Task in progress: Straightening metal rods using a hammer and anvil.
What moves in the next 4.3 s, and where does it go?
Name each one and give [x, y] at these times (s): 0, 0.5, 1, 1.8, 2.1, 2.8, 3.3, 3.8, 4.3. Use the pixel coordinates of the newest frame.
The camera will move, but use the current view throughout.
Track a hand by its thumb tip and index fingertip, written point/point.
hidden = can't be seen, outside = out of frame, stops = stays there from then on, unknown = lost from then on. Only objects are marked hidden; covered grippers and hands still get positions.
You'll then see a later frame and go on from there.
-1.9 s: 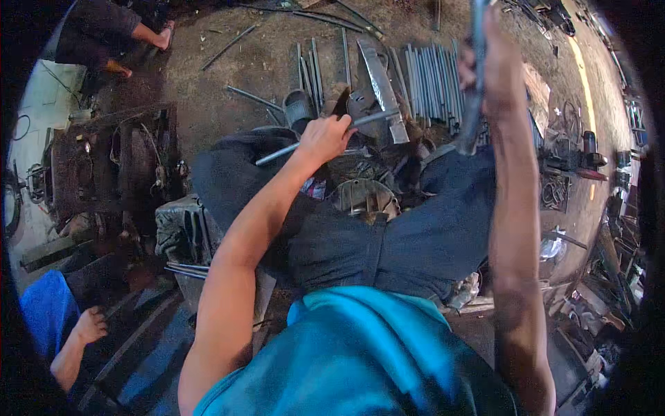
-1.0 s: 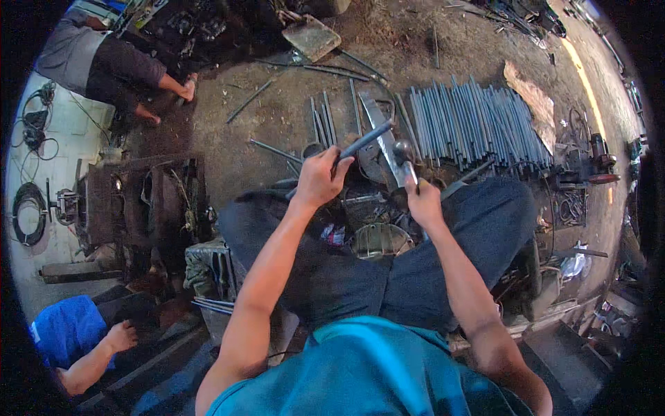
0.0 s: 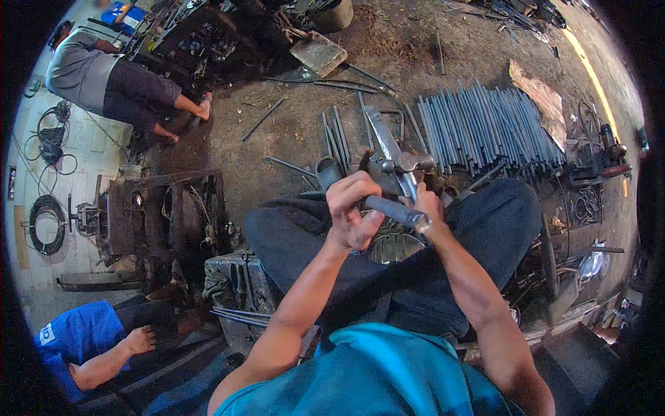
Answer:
gray metal rod: [370, 202] [366, 198] [366, 196] [379, 200] [370, 202] [375, 199] [365, 191] [353, 180] [362, 185]
left hand: [382, 215]/[375, 196] [385, 201]/[373, 189] [381, 195]/[366, 185] [383, 202]/[387, 215] [356, 189]/[387, 218] [377, 194]/[388, 212] [381, 190]/[383, 184] [330, 173]/[358, 177] [327, 190]/[371, 179]

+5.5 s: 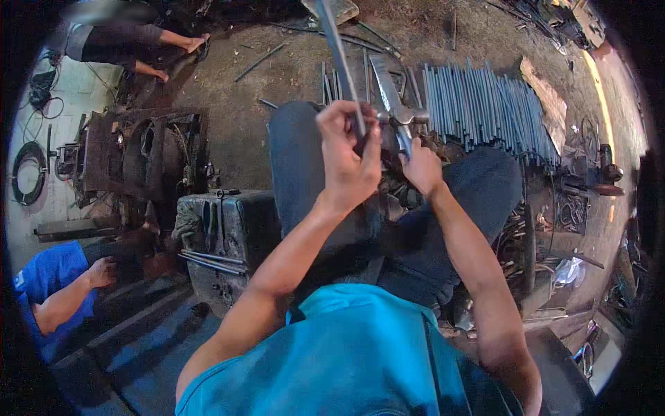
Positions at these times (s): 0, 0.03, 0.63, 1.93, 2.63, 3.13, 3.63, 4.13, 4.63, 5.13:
gray metal rod: [351, 96] [348, 96] [368, 93] [323, 134] [340, 132] stops
ball-peen hammer: [404, 136] [404, 136] [402, 135] [407, 141] [423, 134] [423, 135] [442, 114] [471, 69] [443, 75] [469, 72]
left hand: [377, 121]/[366, 109] [372, 118]/[359, 105] [382, 80]/[378, 97] [353, 130]/[330, 138] [370, 124]/[347, 135] [370, 123]/[350, 132] [370, 132]/[349, 139] [349, 139]/[350, 136] [349, 129]/[347, 131] [351, 134]/[350, 132]
right hand: [404, 156]/[417, 149] [404, 157]/[417, 149] [406, 167]/[419, 130] [405, 163]/[418, 143] [413, 150]/[418, 155] [422, 138]/[420, 154] [447, 108]/[439, 130] [457, 70]/[450, 83] [442, 74]/[441, 100] [446, 64]/[449, 80]

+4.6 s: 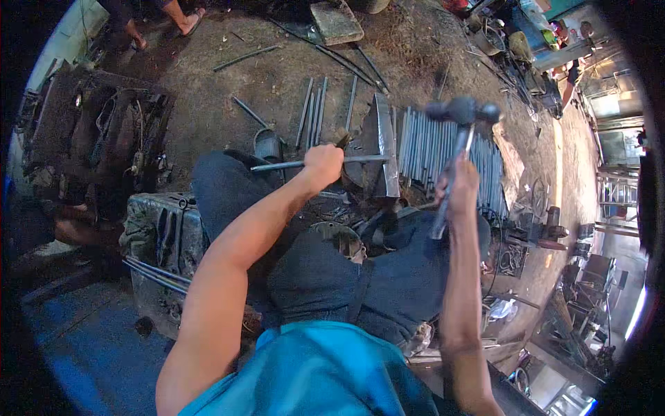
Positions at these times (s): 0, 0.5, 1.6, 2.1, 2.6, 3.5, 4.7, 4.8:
ball-peen hammer: [460, 149] [489, 159] [424, 172] [447, 164] [626, 131] [620, 128] [608, 150] [606, 153]
left hand: [336, 162]/[332, 163] [336, 168]/[335, 165] [338, 169]/[333, 168] [339, 169]/[334, 169] [336, 170]/[334, 169] [336, 172]/[333, 170] stops
right hand: [461, 148]/[449, 169] [476, 149]/[466, 158] [425, 173]/[427, 181] [444, 164]/[440, 185] [611, 126]/[585, 129] [620, 102]/[605, 97] unknown

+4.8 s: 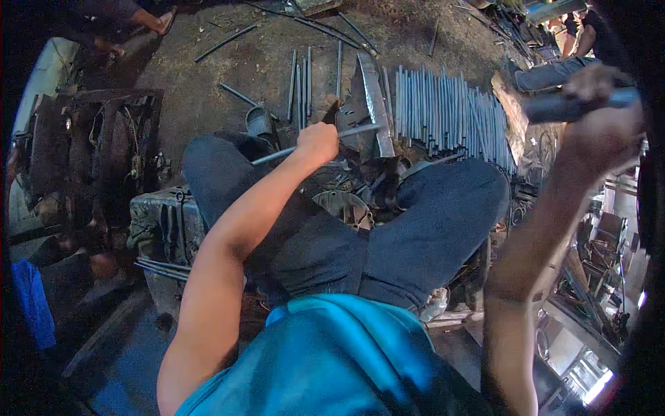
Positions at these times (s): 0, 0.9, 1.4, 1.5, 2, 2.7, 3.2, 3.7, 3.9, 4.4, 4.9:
ball-peen hammer: [613, 99] [581, 66] [413, 135] [417, 159] [493, 86] [416, 146] [499, 86] hidden [400, 137] [465, 101] hidden
left hand: [330, 143]/[326, 141] [351, 133]/[327, 144] [351, 136]/[327, 146] [349, 138]/[324, 147] [347, 135]/[334, 131] [344, 130]/[331, 126] [324, 145]/[322, 137] [326, 139]/[327, 135] stops
right hand: [597, 72]/[576, 69] [580, 53]/[562, 64] [425, 130]/[423, 139] [405, 159]/[400, 173] [490, 91]/[482, 113] [404, 146]/[405, 159] [494, 92]/[484, 114] unknown

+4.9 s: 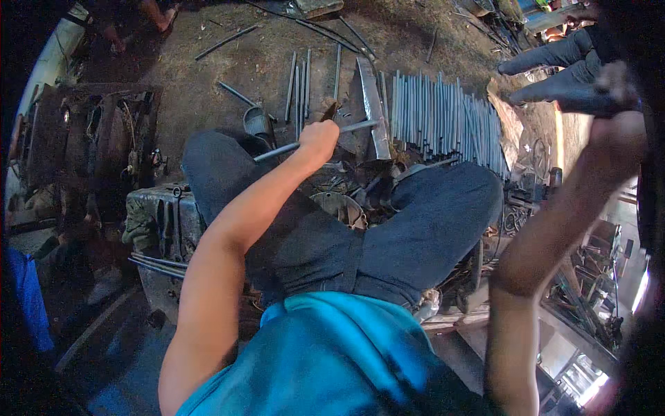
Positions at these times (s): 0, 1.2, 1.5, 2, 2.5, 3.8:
ball-peen hammer: [613, 99] [603, 85] [410, 135] [478, 99] hidden [606, 83]
left hand: [325, 140]/[326, 137] [350, 132]/[333, 140] [347, 132]/[329, 141] [347, 136]/[329, 135] [348, 130]/[327, 133] [327, 136]/[328, 135]

